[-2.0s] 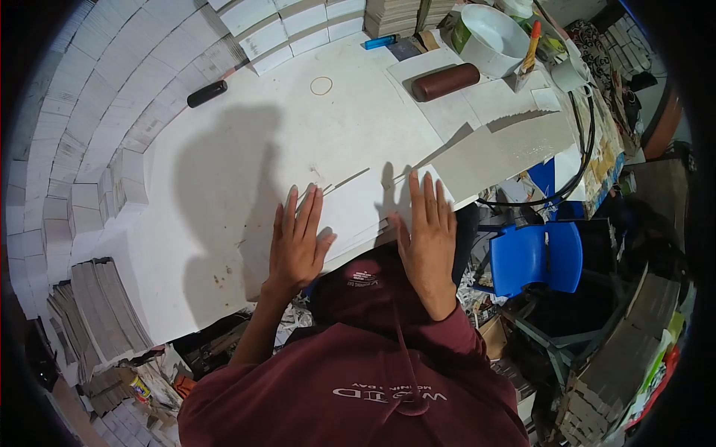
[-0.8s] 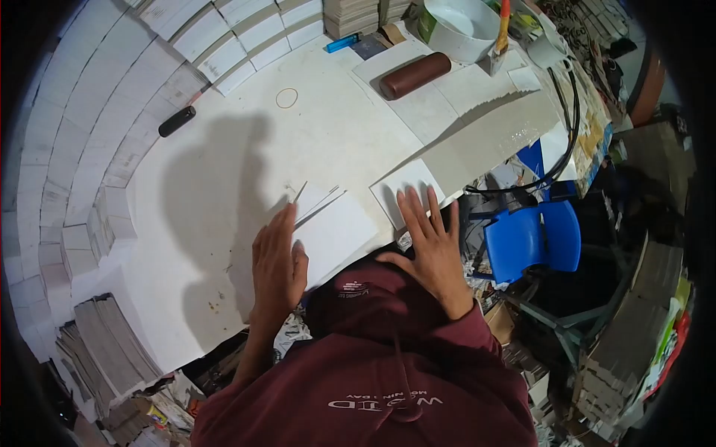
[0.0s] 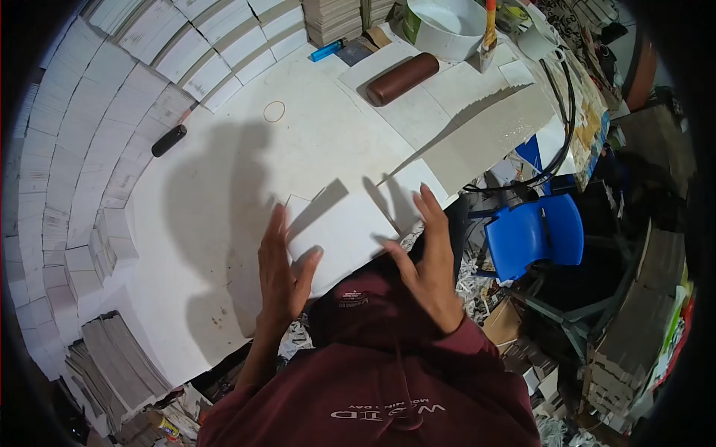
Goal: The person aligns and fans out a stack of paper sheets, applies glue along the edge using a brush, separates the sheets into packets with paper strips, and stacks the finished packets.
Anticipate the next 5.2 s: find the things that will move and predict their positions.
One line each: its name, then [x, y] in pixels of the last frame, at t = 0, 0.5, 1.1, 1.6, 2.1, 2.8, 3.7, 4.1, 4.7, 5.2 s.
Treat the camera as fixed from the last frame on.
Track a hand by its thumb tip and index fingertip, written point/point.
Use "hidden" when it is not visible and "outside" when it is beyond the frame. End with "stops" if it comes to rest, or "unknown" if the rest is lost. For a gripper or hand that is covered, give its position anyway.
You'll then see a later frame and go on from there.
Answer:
white paper sheet: hidden [412, 189] [424, 197] [355, 236] hidden hidden hidden hidden hidden hidden
white paper sheet: hidden hidden hidden [423, 182] [363, 224] [343, 224] hidden hidden hidden hidden
white paper sheet: hidden hidden hidden hidden [430, 178] [395, 225] [352, 208] hidden hidden hidden
white paper sheet: hidden hidden hidden hidden hidden hidden [416, 184] [369, 220] hidden hidden
white paper sheet: hidden hidden hidden hidden hidden hidden hidden [441, 170] [364, 220] [359, 205]
left hand: [319, 260]/[287, 211] [322, 245]/[303, 207] [327, 239]/[325, 204] [316, 267]/[277, 208] [325, 236]/[294, 197] [344, 244]/[318, 200] [375, 250]/[338, 191] [353, 258]/[310, 194] [339, 241]/[304, 190] [324, 222]/[329, 192]
right hand: [387, 242]/[412, 196] [405, 245]/[413, 200] [404, 261]/[410, 236] [401, 230]/[420, 186] [405, 223]/[433, 176] [419, 247]/[430, 209] [413, 223]/[422, 192] [395, 255]/[411, 225] [417, 208]/[435, 166] [421, 208]/[430, 162]

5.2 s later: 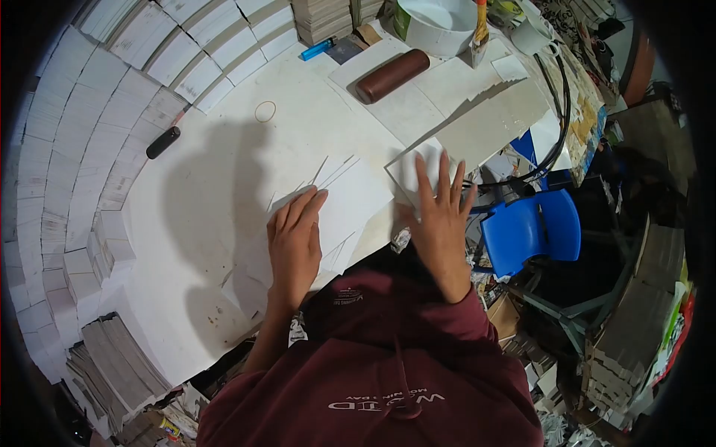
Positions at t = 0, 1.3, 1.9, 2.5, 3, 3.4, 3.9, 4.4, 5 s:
left hand: [315, 221]/[319, 190] [353, 210]/[321, 176] [352, 214]/[340, 187] [342, 200]/[340, 176] [366, 205]/[336, 160] [366, 205]/[328, 157] [370, 200]/[346, 158] [372, 204]/[355, 165] [348, 203]/[354, 177]
right hand: [413, 205]/[420, 159] [428, 179]/[444, 140] [429, 187]/[438, 149] [419, 204]/[432, 169] [435, 179]/[452, 141] [437, 169]/[456, 131] [459, 161]/[466, 129] [448, 180]/[468, 133] [438, 173]/[447, 143]

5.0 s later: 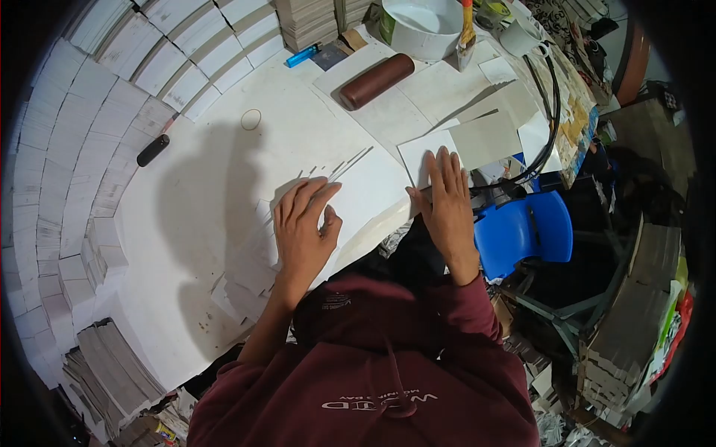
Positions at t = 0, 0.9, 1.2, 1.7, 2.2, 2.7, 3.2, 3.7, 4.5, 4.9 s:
left hand: [331, 211]/[337, 184] [354, 210]/[338, 172] [362, 218]/[329, 167] [357, 213]/[331, 185] [373, 190]/[341, 136] [370, 198]/[340, 151] [370, 201]/[359, 158] [377, 204]/[364, 163] [365, 196]/[356, 165] [356, 190]/[335, 158]
right hand: [422, 179]/[430, 148] [452, 165]/[454, 132] [433, 165]/[463, 126] [413, 173]/[428, 139] [339, 199]/[341, 151] [435, 151]/[464, 113] [429, 184]/[433, 151] [445, 164]/[453, 126] [459, 157]/[462, 124] [360, 163]/[382, 113]

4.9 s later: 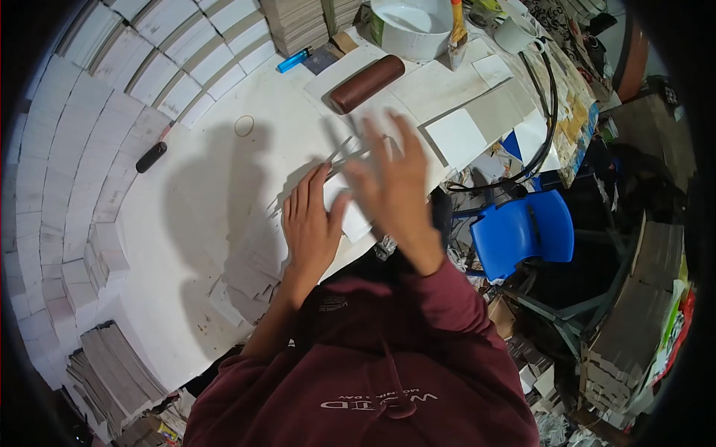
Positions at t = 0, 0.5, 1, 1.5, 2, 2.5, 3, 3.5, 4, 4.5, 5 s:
left hand: [345, 195]/[323, 163] [372, 215]/[328, 156] [364, 197]/[352, 164] [363, 195]/[341, 155] [361, 191]/[348, 165] [367, 194]/[346, 159] [362, 191]/[337, 163] [390, 202]/[342, 147] [381, 190]/[337, 142] [368, 183]/[341, 145] [215, 237]/[204, 215]
right hand: [347, 167]/[367, 117] [435, 151]/[455, 120] [453, 152]/[460, 123] [451, 152]/[455, 115] [444, 151]/[443, 120] [447, 142]/[466, 111] [422, 143]/[442, 112] [391, 146]/[404, 108] [444, 137]/[453, 110] [444, 138]/[468, 113] [318, 172]/[337, 135]

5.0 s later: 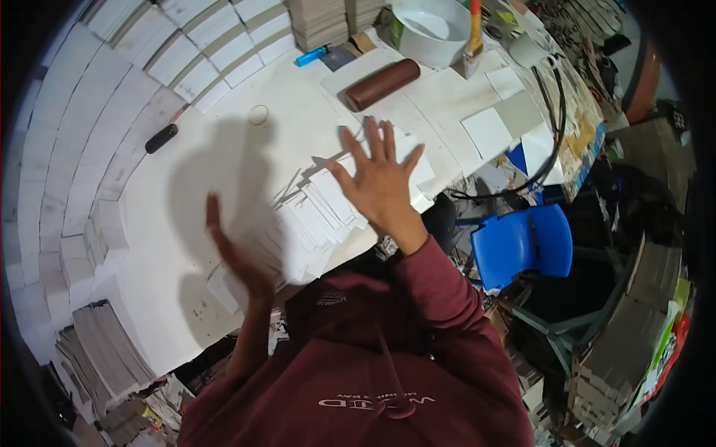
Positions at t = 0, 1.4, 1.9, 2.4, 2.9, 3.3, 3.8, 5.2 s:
stack of folded white paper sheets: [324, 212] [309, 195] [343, 183] [328, 200] [366, 185] [348, 185] [316, 196] [335, 198]
left hand: [222, 220]/[213, 197] [298, 237]/[266, 203] [323, 238]/[293, 184] [326, 230]/[286, 174] [387, 206]/[324, 159] [386, 204]/[315, 159] [380, 203]/[327, 164] [338, 236]/[339, 158]
right hand: [329, 166]/[351, 131] [364, 216]/[395, 108] [270, 266]/[246, 182] [340, 232]/[320, 173] [403, 192]/[381, 127] [392, 109]/[384, 151] [281, 255]/[280, 120] [348, 212]/[375, 169]

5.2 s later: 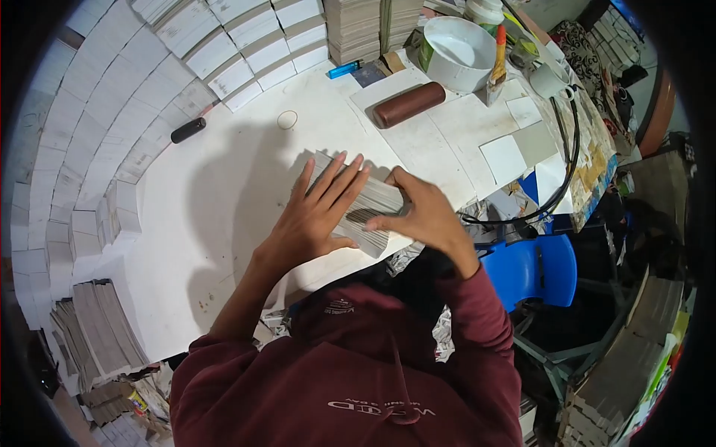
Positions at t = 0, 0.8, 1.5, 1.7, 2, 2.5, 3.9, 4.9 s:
stack of folded white paper sheets: [358, 207] [345, 218] [341, 245] [360, 247] [375, 216] [351, 202] [340, 196] [311, 225]
left hand: [354, 245]/[365, 170] [325, 264]/[344, 210] [322, 262]/[345, 256] [351, 257]/[368, 234] [368, 237]/[360, 192] [364, 239]/[349, 193] [344, 226]/[328, 177] [287, 235]/[291, 207]
right hand: [367, 222]/[396, 184] [370, 223]/[377, 189] [392, 205]/[368, 197] [349, 207]/[325, 189] [408, 184]/[414, 189] [351, 233]/[340, 150] [330, 205]/[355, 143] [361, 208]/[363, 207]

